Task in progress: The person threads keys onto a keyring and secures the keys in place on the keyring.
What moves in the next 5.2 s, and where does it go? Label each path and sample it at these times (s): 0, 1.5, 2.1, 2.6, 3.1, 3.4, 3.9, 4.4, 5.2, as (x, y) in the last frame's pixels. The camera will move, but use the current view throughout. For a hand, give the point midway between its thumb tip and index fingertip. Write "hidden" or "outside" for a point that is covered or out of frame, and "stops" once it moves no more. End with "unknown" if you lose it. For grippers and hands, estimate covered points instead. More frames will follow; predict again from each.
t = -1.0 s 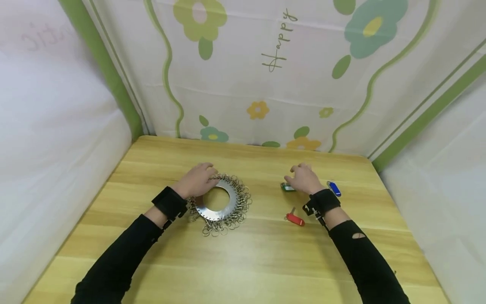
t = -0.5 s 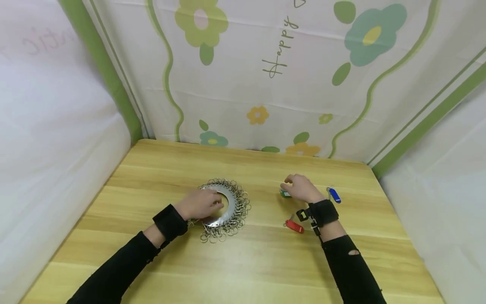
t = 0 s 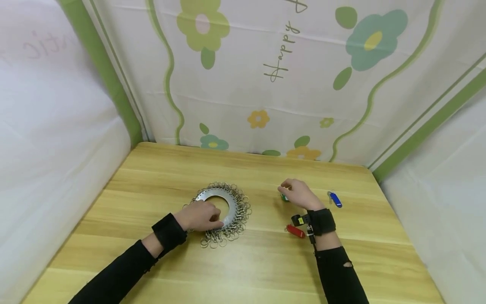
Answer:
metal disc with many keyrings: (219, 210) (220, 208) (210, 190) (203, 187) (206, 193) (199, 192) (199, 194) (201, 201) (201, 201)
left hand: (217, 227) (220, 227) (213, 207) (207, 201) (209, 207) (204, 206) (205, 209) (205, 211) (213, 198)

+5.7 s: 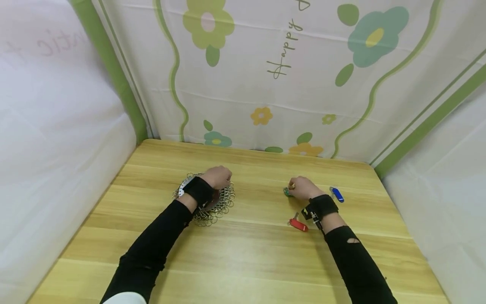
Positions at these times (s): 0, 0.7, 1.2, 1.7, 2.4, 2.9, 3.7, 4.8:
key with green tag: (289, 193) (284, 191) (282, 191) (281, 193) (275, 189) (273, 185) (275, 181) (268, 184)
right hand: (289, 189) (284, 191) (281, 192) (279, 190) (280, 186) (279, 179) (276, 177) (272, 176)

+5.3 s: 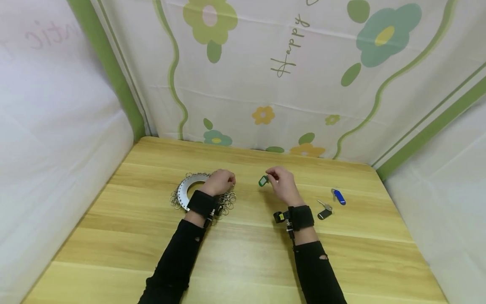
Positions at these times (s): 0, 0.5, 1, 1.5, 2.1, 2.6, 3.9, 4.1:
key with green tag: (264, 181) (258, 186) (253, 187) (252, 186) (251, 188) (246, 191) (240, 191) (240, 191)
right hand: (267, 175) (263, 180) (254, 183) (254, 178) (247, 178) (241, 181) (232, 184) (232, 185)

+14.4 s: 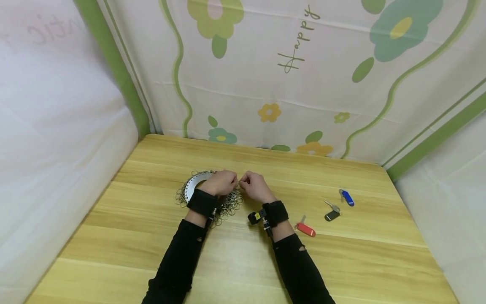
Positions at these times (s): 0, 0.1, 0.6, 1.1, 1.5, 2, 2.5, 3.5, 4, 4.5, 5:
right hand: (240, 184) (240, 184) (241, 183) (240, 185) (239, 184) (241, 184) (240, 184) (241, 187) (244, 183) (243, 178) (258, 182)

